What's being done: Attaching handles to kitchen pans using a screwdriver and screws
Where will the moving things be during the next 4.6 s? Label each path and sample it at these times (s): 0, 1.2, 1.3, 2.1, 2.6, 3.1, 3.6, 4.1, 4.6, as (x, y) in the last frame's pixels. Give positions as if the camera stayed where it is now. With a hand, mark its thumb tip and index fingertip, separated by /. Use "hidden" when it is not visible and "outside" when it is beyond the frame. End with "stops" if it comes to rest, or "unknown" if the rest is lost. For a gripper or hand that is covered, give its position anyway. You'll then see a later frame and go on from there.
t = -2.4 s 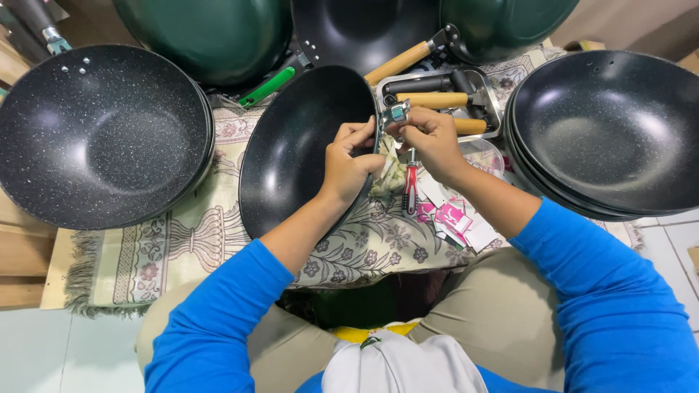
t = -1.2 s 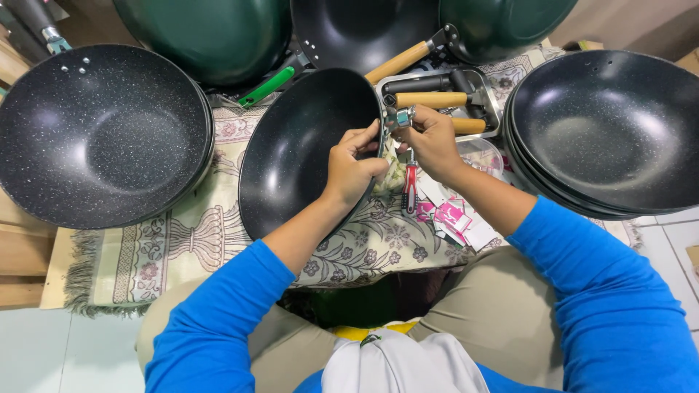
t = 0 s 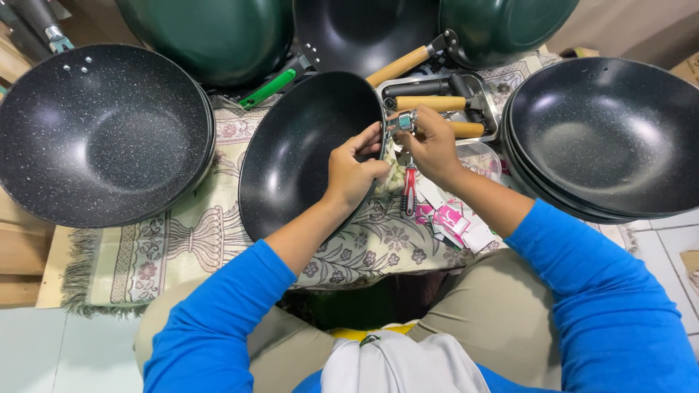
black speckled wok: (310, 158) (310, 159) (311, 159) (314, 160) (316, 168) (312, 174) (309, 180) stops
metal handle bracket: (404, 122) (404, 125) (404, 126) (407, 129) (416, 150) (410, 167) stops
left hand: (384, 170)/(378, 125) (384, 173)/(376, 129) (385, 173)/(378, 128) (390, 175)/(382, 130) (402, 185)/(390, 145) (401, 199)/(376, 150) (458, 175)/(458, 172) stops
right hand: (395, 127)/(393, 119) (392, 135)/(391, 126) (391, 133)/(391, 129) (394, 137)/(396, 134) (412, 113)/(400, 131) (395, 154)/(393, 150) (451, 168)/(452, 162) (462, 163)/(463, 165) (464, 155)/(464, 162)

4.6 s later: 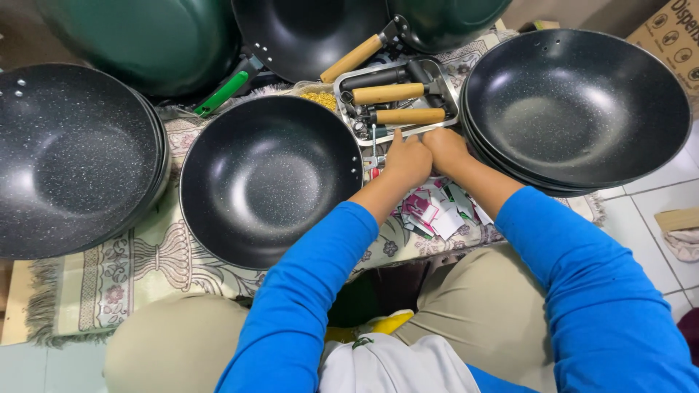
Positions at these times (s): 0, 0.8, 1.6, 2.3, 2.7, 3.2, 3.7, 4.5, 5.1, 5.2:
small silver screw: hidden hidden (321, 153) (346, 177) (350, 182) (347, 178) hidden hidden hidden hidden
left hand: (425, 161)/(422, 162) (424, 160)/(424, 157) (322, 152)/(332, 157) (345, 177)/(346, 180) (348, 182)/(349, 183) (344, 193)/(349, 183) (373, 166)/(379, 156) (423, 168)/(420, 169) (424, 162)/(422, 164) (422, 149)/(419, 150)
right hand: (428, 142)/(429, 149) (428, 137)/(432, 140) (320, 156)/(321, 142) (356, 162)/(359, 148) (356, 167)/(356, 161) (356, 167)/(355, 163) (400, 144)/(402, 139) (428, 150)/(430, 154) (428, 137)/(429, 143) (423, 133)/(425, 136)

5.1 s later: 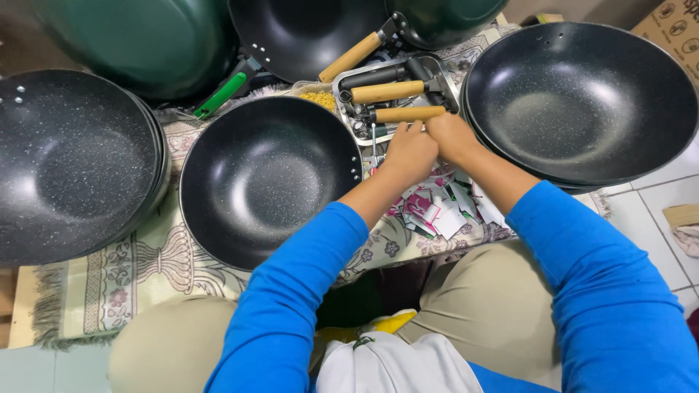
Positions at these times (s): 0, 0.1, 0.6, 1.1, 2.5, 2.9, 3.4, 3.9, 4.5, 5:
black speckled wok: (271, 182) (271, 182) (271, 182) (271, 182) (271, 182) (277, 184) (263, 175) (262, 165) stops
metal handle bracket: (371, 163) (371, 163) (371, 163) (371, 163) (371, 163) (375, 163) (356, 127) (346, 106) stops
left hand: (430, 156)/(428, 158) (428, 142)/(425, 144) (354, 162)/(350, 150) (334, 152)/(334, 151) (356, 166)/(343, 147) (369, 205)/(354, 183) (351, 169)/(337, 153) (335, 155)/(329, 137) stops
right hand: (434, 131)/(435, 137) (428, 127)/(431, 130) (357, 152)/(358, 149) (345, 149)/(344, 150) (356, 135)/(356, 135) (365, 128)/(368, 125) (374, 108)/(378, 106) (337, 137)/(337, 129) stops

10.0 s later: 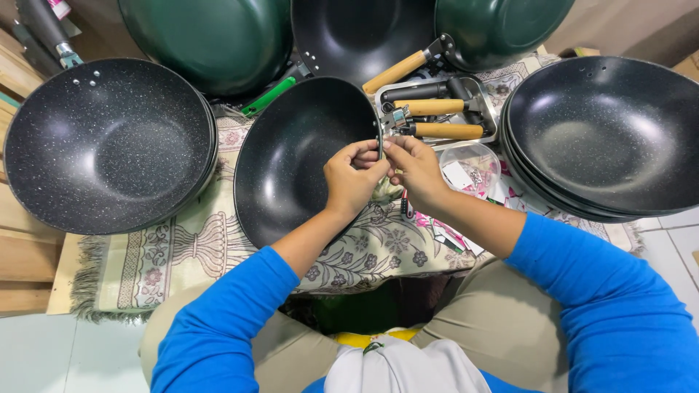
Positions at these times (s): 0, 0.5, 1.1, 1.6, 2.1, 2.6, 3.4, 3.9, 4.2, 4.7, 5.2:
black speckled wok: (306, 163) (308, 164) (308, 165) (320, 170) (314, 181) (315, 195) (316, 175) stops
red and black screwdriver: (405, 201) (405, 201) (405, 201) (405, 201) (405, 201) (405, 201) (405, 201) (405, 201) (408, 177) (397, 172) (369, 183)
metal handle bracket: (396, 118) (399, 122) (400, 122) (415, 132) (404, 134) (379, 125) (316, 88) stops
small silver screw: hidden hidden hidden hidden hidden (365, 143) (319, 113) stops
left hand: (385, 162)/(376, 144) (387, 167)/(379, 147) (388, 163)/(379, 146) (400, 187)/(396, 157) (373, 176)/(376, 148) (302, 164)/(305, 133) (263, 163)/(258, 140) (371, 169)/(370, 149) (408, 198)/(406, 178) (371, 230)/(369, 197) (355, 241)/(360, 227)
right hand: (385, 143)/(383, 143) (390, 147)/(387, 150) (389, 142)/(386, 144) (399, 164)/(402, 151) (389, 165)/(393, 151) (390, 190)/(386, 144) (387, 176)/(390, 147) (414, 159)/(415, 148) (400, 172)/(408, 167) (405, 167)/(419, 138) (395, 155)/(400, 132)

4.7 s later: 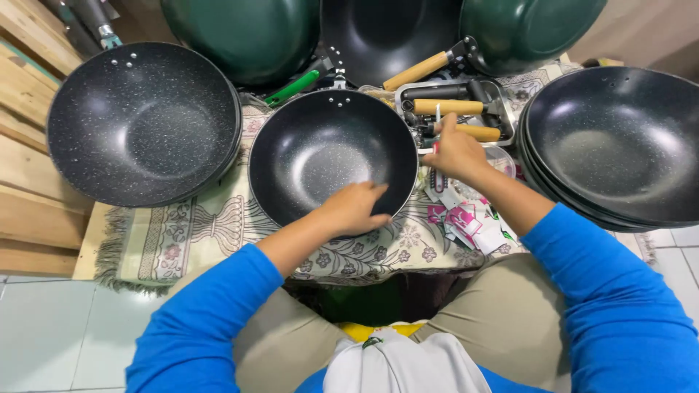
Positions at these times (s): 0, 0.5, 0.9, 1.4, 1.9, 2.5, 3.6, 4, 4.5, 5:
red and black screwdriver: (437, 140) (418, 147) (401, 145) (361, 140) (322, 144) (319, 147) stops
left hand: (387, 219)/(386, 187) (369, 230)/(375, 216) (380, 230)/(383, 214) (379, 213)/(365, 203) (325, 154)/(333, 154) (325, 161)/(329, 159) (326, 158)/(330, 156) (328, 156)/(333, 156) (337, 160)/(336, 152) (340, 162)/(338, 155)
right hand: (425, 160)/(441, 132) (415, 147)/(422, 125) (400, 147)/(406, 126) (363, 150)/(372, 123) (321, 150)/(329, 145) stops

